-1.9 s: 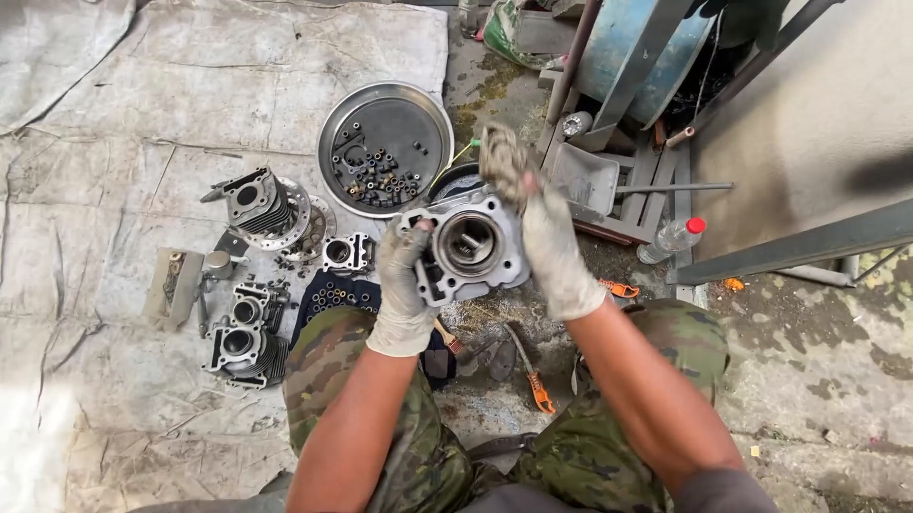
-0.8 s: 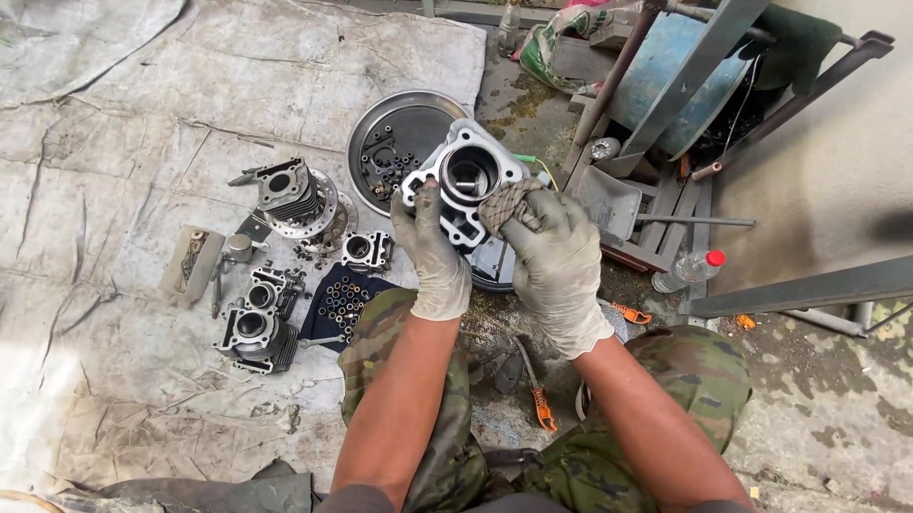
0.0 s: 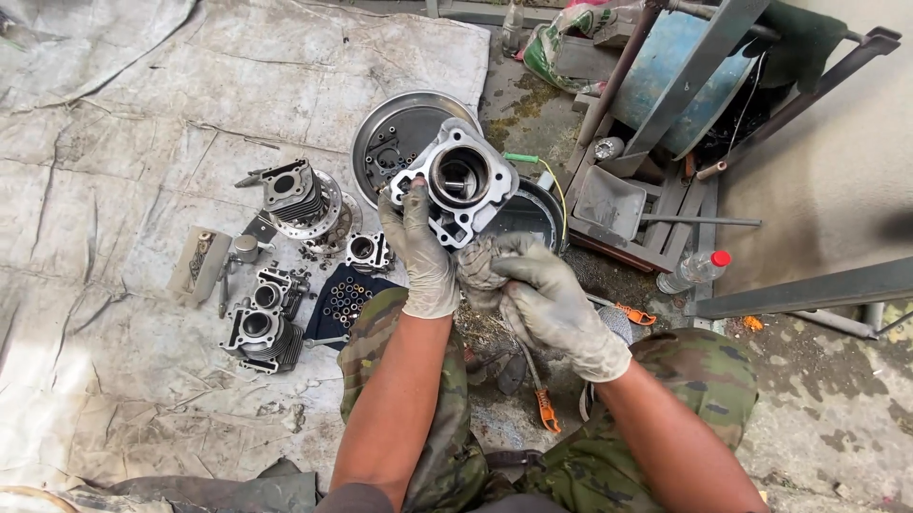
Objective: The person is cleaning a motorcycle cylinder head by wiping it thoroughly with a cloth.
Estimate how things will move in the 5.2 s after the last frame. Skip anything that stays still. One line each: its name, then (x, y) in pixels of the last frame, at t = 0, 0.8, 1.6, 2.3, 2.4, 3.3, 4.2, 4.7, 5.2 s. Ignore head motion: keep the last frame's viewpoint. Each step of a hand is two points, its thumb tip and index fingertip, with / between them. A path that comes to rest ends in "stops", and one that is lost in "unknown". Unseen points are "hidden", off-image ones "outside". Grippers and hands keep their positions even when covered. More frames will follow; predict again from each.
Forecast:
silver finned motorcycle cylinder: (456, 182) (470, 173) (443, 182) (512, 259) (494, 255) (519, 298) (477, 263) (525, 238) (589, 219)
dirty checkered cloth: (482, 268) (477, 213) (467, 246) (557, 189) (549, 208) (534, 250) (531, 242) (576, 197) (651, 177)
left hand: (414, 185)/(395, 189) (421, 186)/(449, 183) (393, 182)/(403, 178) (501, 229)/(479, 192) (462, 234)/(453, 200) (494, 281)/(477, 218) (458, 222)/(452, 221) (387, 181)/(473, 191) (514, 298)/(503, 285)
right hand: (504, 284)/(482, 273) (500, 236)/(494, 227) (492, 268)/(478, 252) (574, 200)/(541, 203) (564, 236)/(560, 212) (525, 280)/(526, 240) (521, 251)/(529, 226) (583, 208)/(558, 197) (673, 199)/(645, 189)

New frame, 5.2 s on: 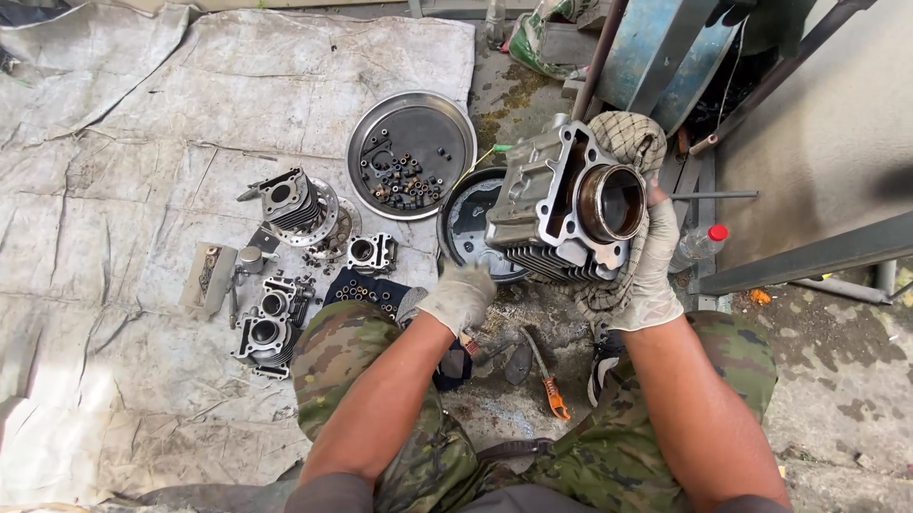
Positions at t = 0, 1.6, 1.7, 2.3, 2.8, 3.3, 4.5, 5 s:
silver finned motorcycle cylinder: (568, 204) (491, 233) (492, 238) (500, 266) (496, 268) (491, 256) (464, 249) (431, 218)
dirty checkered cloth: (625, 157) (521, 209) (512, 225) (505, 230) (498, 228) (538, 247) (522, 254) (534, 202)
left hand: (505, 289)/(495, 277) (469, 224)/(490, 202) (509, 274)/(452, 202) (512, 295)/(482, 219) (511, 283)/(476, 229) (506, 297)/(459, 209) (445, 250)/(437, 232) (405, 213)/(390, 188)
right hand: (647, 176)/(621, 169) (539, 245)/(557, 175) (518, 246)/(527, 215) (522, 256)/(516, 237) (508, 257)/(507, 238) (560, 261)/(548, 233) (527, 217)/(506, 211) (548, 233)/(539, 210)

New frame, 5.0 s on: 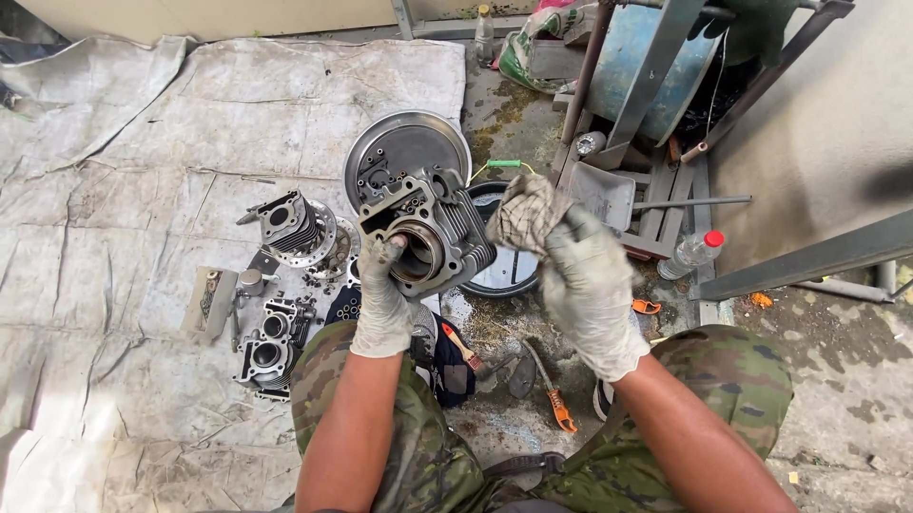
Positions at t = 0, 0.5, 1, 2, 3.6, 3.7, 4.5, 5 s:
silver finned motorcycle cylinder: (428, 235) (447, 257) (441, 252) (459, 259) (466, 268) (456, 263) (477, 277) (486, 265)
dirty checkered cloth: (528, 217) (525, 271) (532, 240) (522, 234) (537, 270) (532, 273) (538, 328) (509, 325)
left hand: (402, 231)/(388, 208) (442, 264)/(403, 222) (429, 254)/(407, 237) (457, 255)/(430, 230) (466, 274)/(420, 226) (460, 269)/(415, 223) (432, 286)/(445, 272) (483, 264)/(464, 222)
right hand: (544, 246)/(533, 224) (530, 288)/(509, 262) (531, 259)/(554, 235) (516, 242)/(521, 220) (509, 282)/(518, 272) (519, 274)/(528, 263) (542, 220)/(493, 232) (540, 221)/(498, 211)

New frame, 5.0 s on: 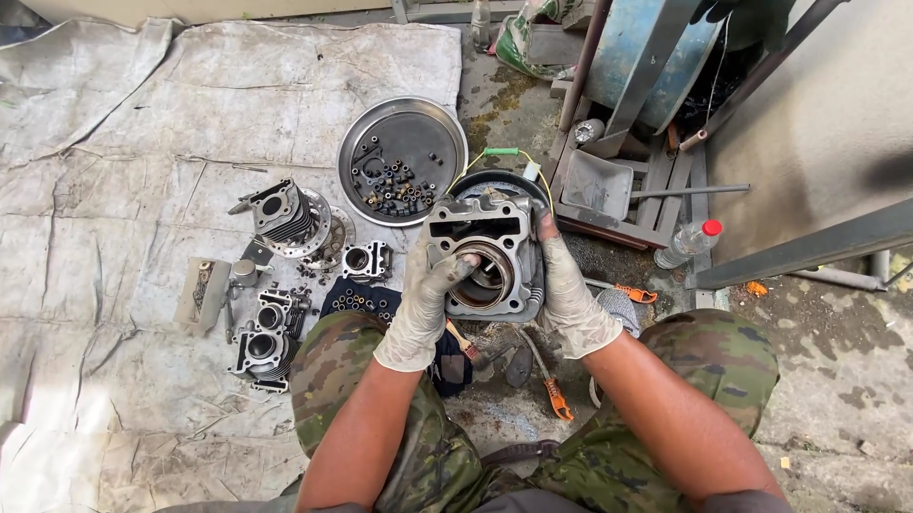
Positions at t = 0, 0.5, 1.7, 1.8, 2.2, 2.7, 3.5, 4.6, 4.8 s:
silver finned motorcycle cylinder: (484, 256) (517, 235) (591, 193) (590, 194) (524, 233) (518, 259) (506, 286) (505, 292) (520, 272)
dirty checkered cloth: (506, 317) (478, 313) (525, 267) (523, 272) (550, 292) (568, 204) (549, 199) (503, 274) (639, 230)
left hand: (481, 255)/(461, 212) (402, 210)/(464, 182) (475, 265)/(434, 188) (431, 266)/(411, 202) (559, 271)/(456, 155) (510, 258)/(471, 204) (470, 272)/(487, 272) (539, 333)/(448, 226) (562, 342)/(447, 230)
right hand: (539, 211)/(496, 201) (554, 213)/(519, 204) (640, 168)/(598, 160) (641, 171)/(597, 163) (582, 215)/(563, 198) (577, 243)/(573, 194) (561, 191)/(531, 187) (526, 257)/(512, 232) (627, 226)/(608, 215)

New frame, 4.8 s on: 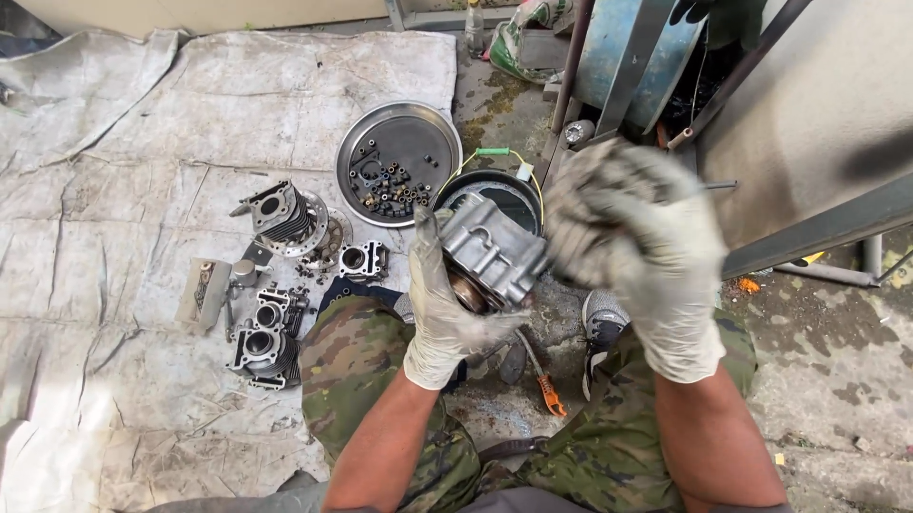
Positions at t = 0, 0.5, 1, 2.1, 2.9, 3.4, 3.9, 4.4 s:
silver finned motorcycle cylinder: (489, 254) (483, 246) (479, 249) (355, 343) (304, 359) (320, 355) (340, 350) (325, 357)
dirty checkered cloth: (599, 211) (523, 244) (519, 248) (450, 294) (359, 338) (332, 294) (382, 321) (360, 319)
left hand: (531, 321)/(419, 214) (520, 269)/(457, 218) (513, 276)/(436, 211) (367, 413)/(351, 273) (348, 414)/(282, 308) (354, 418)/(284, 332) (371, 384)/(285, 340) (369, 380)/(278, 347)
right hand: (588, 207)/(570, 197) (518, 283)/(505, 280) (512, 283)/(503, 266) (460, 289)/(457, 274) (367, 351)/(356, 322) (356, 331)/(332, 305) (410, 344)/(390, 318) (412, 375)/(359, 350)

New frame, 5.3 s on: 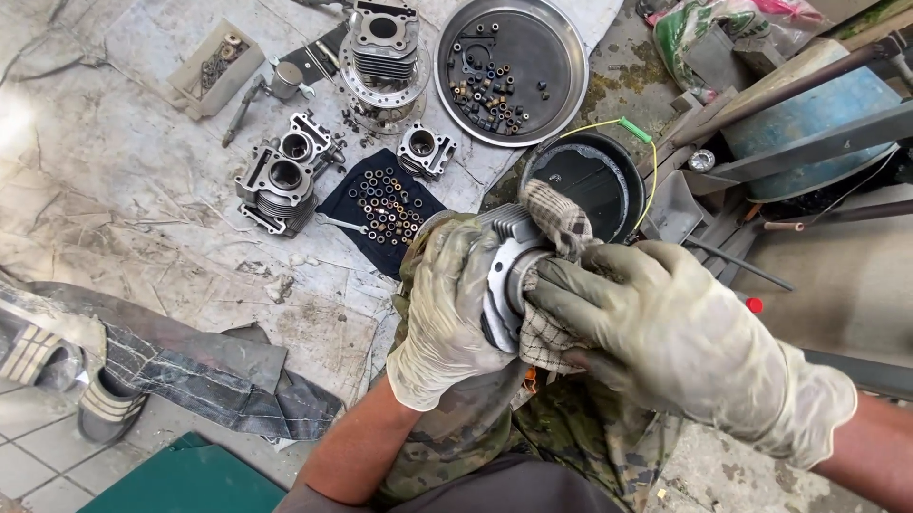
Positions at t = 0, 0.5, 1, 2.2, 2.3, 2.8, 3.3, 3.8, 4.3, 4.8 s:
silver finned motorcycle cylinder: (516, 278) (505, 277) (526, 269) (530, 257) (527, 258) (501, 273) (503, 271) (494, 275) (529, 275) (515, 276)
dirty checkered cloth: (556, 271) (558, 253) (590, 269) (530, 289) (532, 291) (617, 317) (660, 225) (585, 214) (563, 423) (591, 361)
left hand: (527, 323)/(487, 244) (525, 313)/(483, 242) (529, 344)/(500, 247) (535, 323)/(483, 226) (531, 341)/(477, 229) (517, 302)/(450, 237) (516, 326)/(435, 240) (520, 321)/(445, 243) (517, 321)/(482, 247) (523, 330)/(463, 249)
right hand: (581, 353)/(541, 284) (608, 316)/(563, 282) (594, 366)/(556, 290) (543, 295)/(520, 272) (538, 290)/(518, 279) (700, 312)/(659, 308) (670, 249)/(700, 164) (529, 331)/(506, 273) (519, 351)/(554, 339) (595, 356)/(557, 266)

